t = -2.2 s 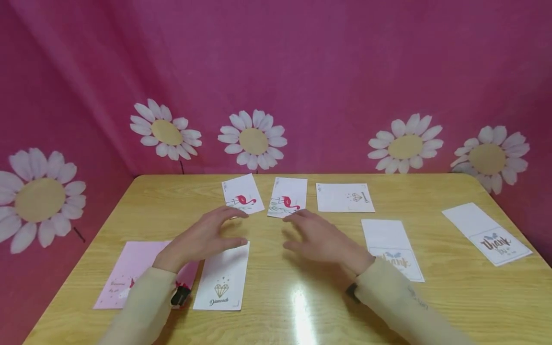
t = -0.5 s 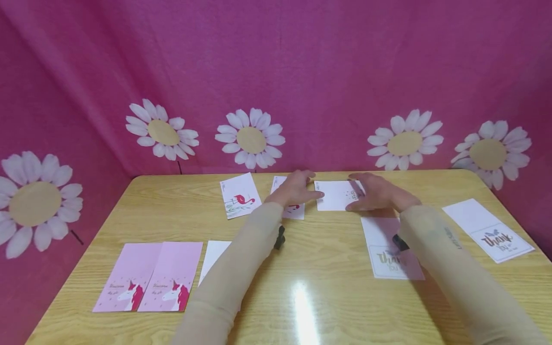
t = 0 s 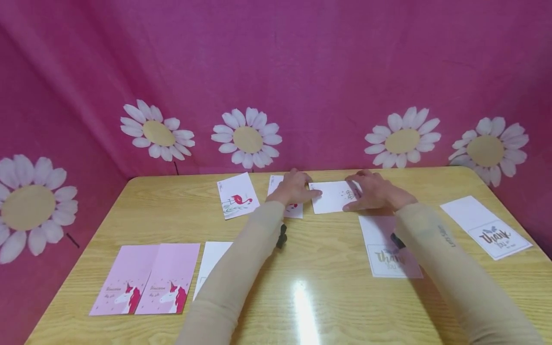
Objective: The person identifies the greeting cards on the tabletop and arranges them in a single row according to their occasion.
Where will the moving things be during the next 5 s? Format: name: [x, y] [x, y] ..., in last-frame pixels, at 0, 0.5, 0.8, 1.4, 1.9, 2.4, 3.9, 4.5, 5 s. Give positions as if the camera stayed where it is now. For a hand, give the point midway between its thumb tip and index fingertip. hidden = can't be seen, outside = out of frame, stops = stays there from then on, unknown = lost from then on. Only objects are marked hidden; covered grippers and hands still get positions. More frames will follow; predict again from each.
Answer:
white diamond greeting card: [337, 196] [342, 192] [341, 188] [335, 193] [331, 208] [329, 211] [294, 238] [279, 252] [274, 264]
left hand: [318, 187] [329, 183] [325, 180] [316, 175] [316, 179] [313, 191] [279, 219] [264, 227] [250, 250]
right hand: [344, 193] [345, 190] [348, 181] [336, 173] [336, 183] [344, 188] [313, 213] [296, 226] [289, 238]

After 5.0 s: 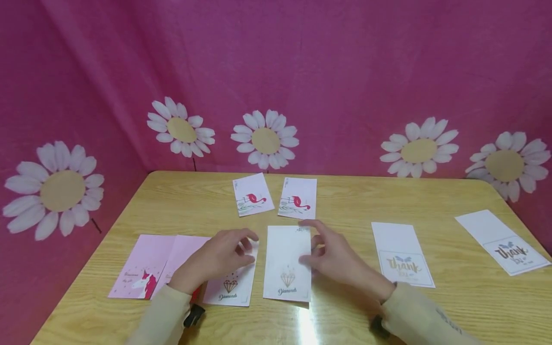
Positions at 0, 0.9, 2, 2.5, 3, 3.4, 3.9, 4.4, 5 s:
white diamond greeting card: [288, 262] [277, 271] stops
left hand: [262, 247] [260, 262] [262, 261] [262, 262] [262, 263] [262, 263] [262, 262] [263, 263] [251, 210]
right hand: [302, 239] [289, 247] [288, 248] [287, 253] [289, 257] [293, 274] [292, 273] [289, 260] [298, 228]

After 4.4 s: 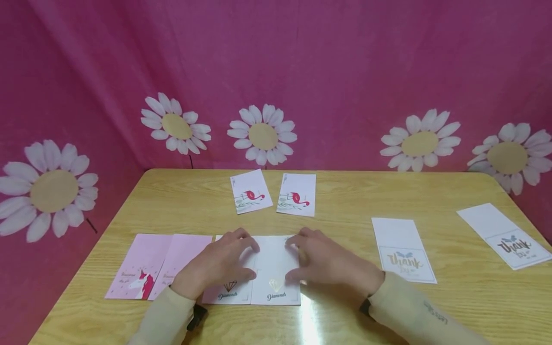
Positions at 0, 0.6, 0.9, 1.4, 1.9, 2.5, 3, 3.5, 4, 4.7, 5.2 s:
left hand: [262, 261] [248, 207] [244, 193] [247, 187] [247, 189] [248, 192] [248, 193] [246, 190] [252, 189] [250, 183] [248, 182]
right hand: [288, 257] [297, 225] [293, 212] [287, 204] [286, 204] [274, 197] [272, 202] [272, 203] [272, 203] [273, 203] [273, 194]

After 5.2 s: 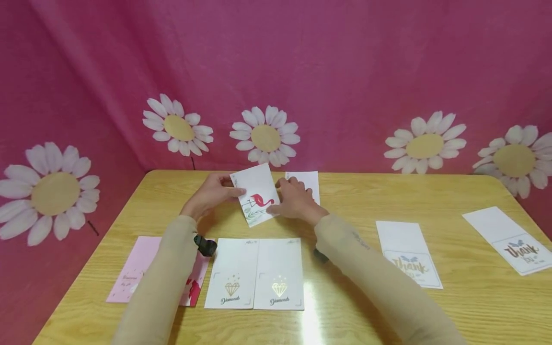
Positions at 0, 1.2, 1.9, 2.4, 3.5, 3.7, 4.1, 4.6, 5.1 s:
white flamingo greeting card: [256, 194] [295, 199] [318, 221] [334, 238] [339, 267] [338, 269] [336, 271] stops
left hand: [250, 184] [285, 188] [307, 205] [320, 214] [322, 237] [320, 239] [316, 242] stops
right hand: [276, 196] [308, 177] [330, 197] [343, 215] [343, 241] [342, 242] [341, 245] [339, 247] [339, 250]

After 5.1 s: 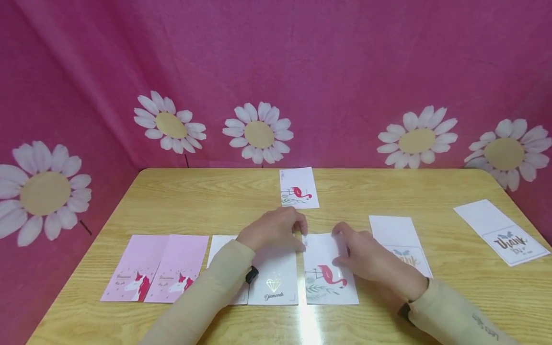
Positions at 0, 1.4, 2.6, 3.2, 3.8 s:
white thank-you card: [400, 245] [400, 230] [418, 201] stops
left hand: [307, 240] [307, 241] [285, 191] [286, 192] [286, 183]
right hand: [333, 245] [387, 240] [325, 195] [311, 183] [317, 177]

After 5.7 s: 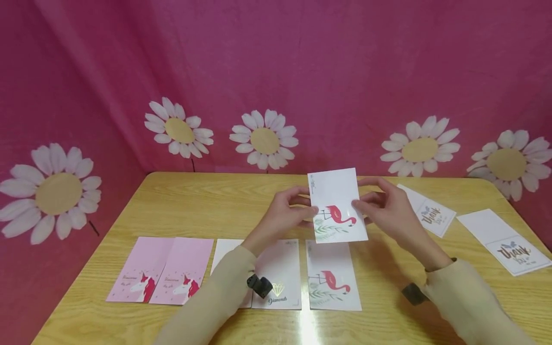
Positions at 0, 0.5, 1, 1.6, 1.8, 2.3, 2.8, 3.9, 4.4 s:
white flamingo greeting card: [337, 205] [349, 218] [362, 229] [376, 245] [381, 248] [388, 265] [384, 273] stops
left hand: [319, 200] [330, 212] [343, 222] [349, 240] [348, 244] [347, 271] stops
right hand: [354, 191] [365, 201] [377, 208] [390, 220] [395, 223] [397, 241] [390, 249] [386, 250] [385, 253]

